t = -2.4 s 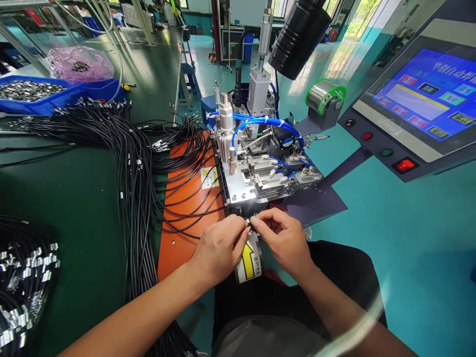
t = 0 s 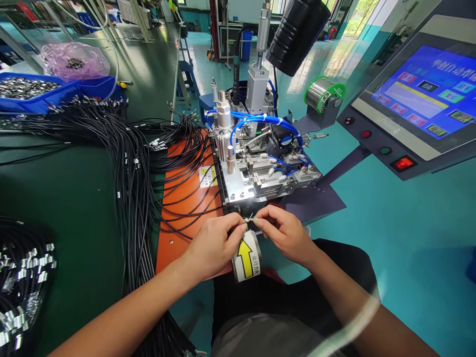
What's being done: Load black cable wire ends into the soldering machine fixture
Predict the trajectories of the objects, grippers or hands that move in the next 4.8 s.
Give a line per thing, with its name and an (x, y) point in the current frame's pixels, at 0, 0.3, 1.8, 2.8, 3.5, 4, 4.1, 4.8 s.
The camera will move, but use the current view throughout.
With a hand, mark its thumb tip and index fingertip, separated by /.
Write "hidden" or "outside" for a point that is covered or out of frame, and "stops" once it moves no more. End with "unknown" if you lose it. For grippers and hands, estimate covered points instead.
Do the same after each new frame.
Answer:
left hand: (245, 228)/(245, 236) (245, 227)/(243, 237) (239, 227)/(248, 222) stops

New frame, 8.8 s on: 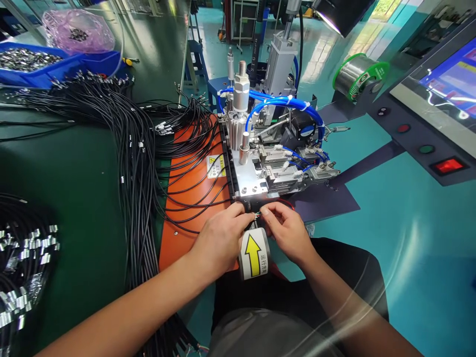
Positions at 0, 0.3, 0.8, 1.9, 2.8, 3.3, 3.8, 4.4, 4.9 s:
black cable with stripped wires: (257, 215) (256, 215) (252, 216) (227, 223) (194, 219) stops
black cable with stripped wires: hidden hidden hidden hidden (144, 274) (173, 255) (213, 222) (260, 229) (259, 218)
left hand: (246, 224)/(257, 222) (245, 224)/(256, 220) (236, 225)/(246, 224) (228, 252)/(240, 219) unknown
right hand: (263, 210)/(261, 215) (259, 210)/(260, 218) (261, 209)/(260, 219) (254, 274)/(251, 285) (128, 250)/(147, 246) (161, 223)/(163, 233) (192, 236)/(200, 239) (270, 229)/(264, 230) (278, 225)/(274, 214)

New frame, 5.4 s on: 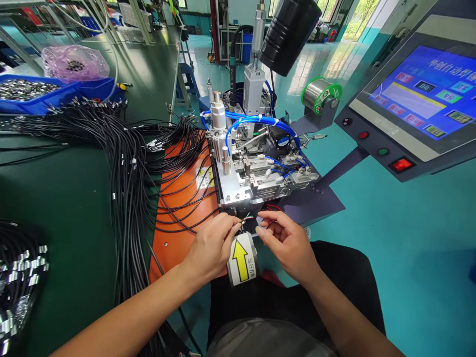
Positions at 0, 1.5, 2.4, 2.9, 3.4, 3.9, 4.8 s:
right hand: (259, 230)/(257, 216) (251, 225)/(245, 224) (249, 223)/(246, 224) (250, 223)/(249, 224) (249, 222)/(248, 225) (249, 220)/(248, 225) (256, 216)/(254, 222)

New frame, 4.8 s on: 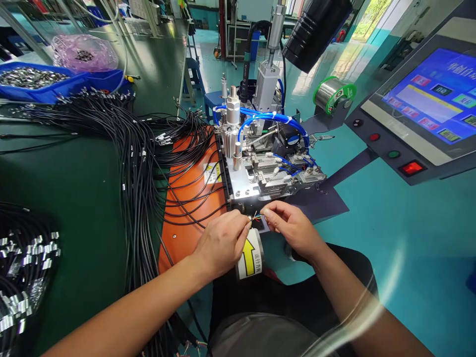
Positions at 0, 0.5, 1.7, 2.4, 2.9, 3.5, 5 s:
left hand: (249, 226)/(249, 230) (249, 225)/(248, 230) (235, 226)/(247, 224) (232, 226)/(245, 223) (233, 225)/(246, 223) stops

